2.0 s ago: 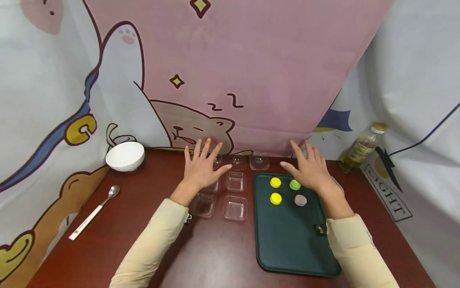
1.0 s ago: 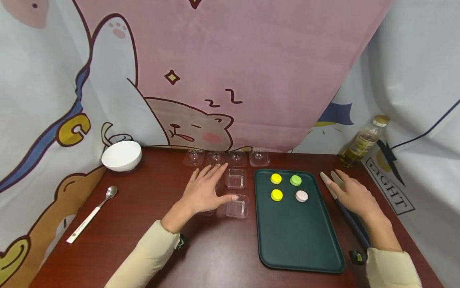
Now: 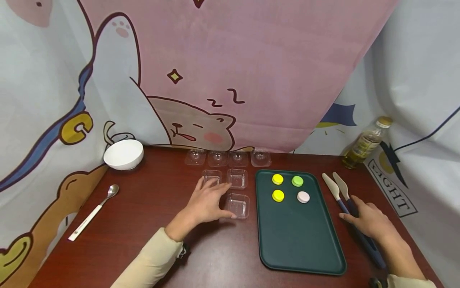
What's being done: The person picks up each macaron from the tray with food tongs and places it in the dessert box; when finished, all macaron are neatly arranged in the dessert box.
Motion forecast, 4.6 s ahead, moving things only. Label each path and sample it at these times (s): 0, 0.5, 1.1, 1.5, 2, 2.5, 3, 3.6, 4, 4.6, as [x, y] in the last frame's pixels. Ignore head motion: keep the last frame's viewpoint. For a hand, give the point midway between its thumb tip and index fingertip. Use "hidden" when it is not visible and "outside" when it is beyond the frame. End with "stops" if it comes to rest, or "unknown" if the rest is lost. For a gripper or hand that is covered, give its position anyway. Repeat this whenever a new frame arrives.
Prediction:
blue and cream food tongs: [351, 212] [351, 211] [351, 210] [354, 206] [356, 202] [351, 198] [342, 200] [328, 203] [320, 204] [315, 202]
right hand: [353, 205] [355, 212] [361, 213] [365, 208] [366, 205] [360, 202] [349, 202] [335, 205] [327, 207] [322, 206]

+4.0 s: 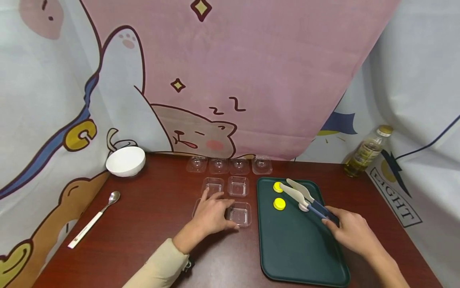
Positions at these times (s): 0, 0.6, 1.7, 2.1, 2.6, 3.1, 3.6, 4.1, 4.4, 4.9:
blue and cream food tongs: [321, 211] [316, 210] [315, 209] [316, 208] [309, 209] [300, 211] [293, 217] [289, 221] stops
yellow macaron: [278, 187] [278, 187] [278, 186] [279, 184] [269, 186] [258, 190] [250, 198] [244, 206] stops
right hand: [329, 214] [324, 214] [322, 212] [323, 210] [317, 212] [308, 215] [301, 221] [294, 225] stops

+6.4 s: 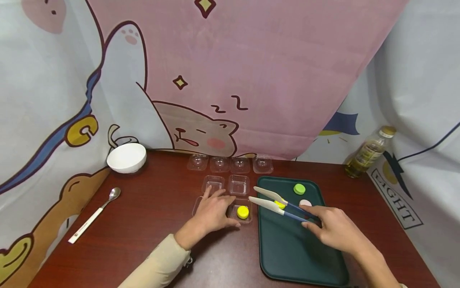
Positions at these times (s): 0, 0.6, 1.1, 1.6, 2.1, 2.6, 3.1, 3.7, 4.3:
blue and cream food tongs: [298, 213] [319, 205] [327, 202] [333, 205] [336, 208] [335, 209] [334, 209] stops
left hand: [242, 211] [242, 192] [240, 178] [241, 182] stops
right hand: [306, 217] [327, 208] [335, 206] [341, 209] [344, 212] [345, 213] [343, 212] stops

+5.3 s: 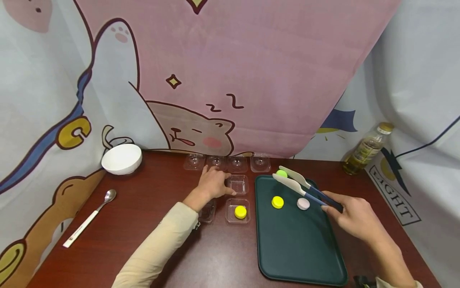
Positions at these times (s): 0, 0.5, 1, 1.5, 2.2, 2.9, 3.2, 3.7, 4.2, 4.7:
blue and cream food tongs: [319, 198] [305, 193] [293, 196] [283, 199] [274, 195] [271, 195] [271, 194] [271, 195] [282, 195] [311, 205]
green macaron: [282, 174] [268, 172] [256, 178] [247, 183] [241, 183] [238, 184] stops
right hand: [326, 199] [313, 196] [300, 199] [290, 201] [282, 198] [278, 197] [278, 198] [278, 198] [290, 197] [318, 207]

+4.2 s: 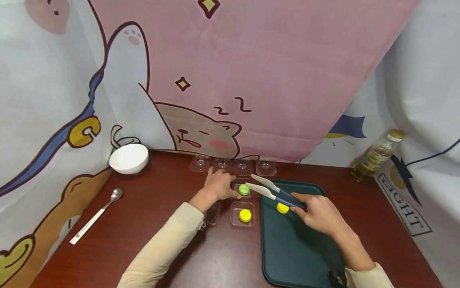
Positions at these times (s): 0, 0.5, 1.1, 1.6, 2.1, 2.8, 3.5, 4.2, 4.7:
blue and cream food tongs: [288, 200] [317, 211] [326, 218] [325, 223] [324, 225] [325, 226] [325, 227] [328, 217] [315, 204]
yellow macaron: [282, 207] [282, 207] [282, 207] [282, 207] [282, 207] [282, 207] [283, 205] [284, 194] [273, 183]
left hand: [243, 187] [243, 188] [235, 182] [221, 183] [216, 185] stops
right hand: [297, 202] [325, 213] [334, 221] [333, 224] [333, 227] [333, 230] [333, 230] [335, 219] [323, 208]

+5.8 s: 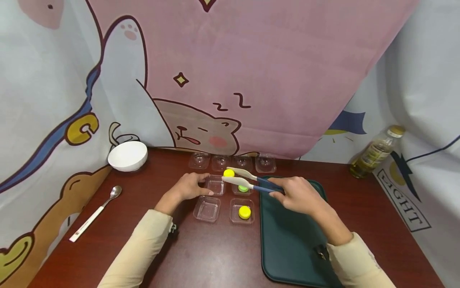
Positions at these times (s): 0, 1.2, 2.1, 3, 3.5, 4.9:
blue and cream food tongs: [267, 186] [248, 191] [248, 193] [253, 191] [279, 187] [346, 221]
yellow macaron: [229, 174] [214, 184] stops
left hand: [216, 184] [216, 183] [216, 183] [216, 183] [217, 183] [210, 203]
right hand: [274, 189] [255, 193] [254, 195] [259, 193] [286, 190] [354, 227]

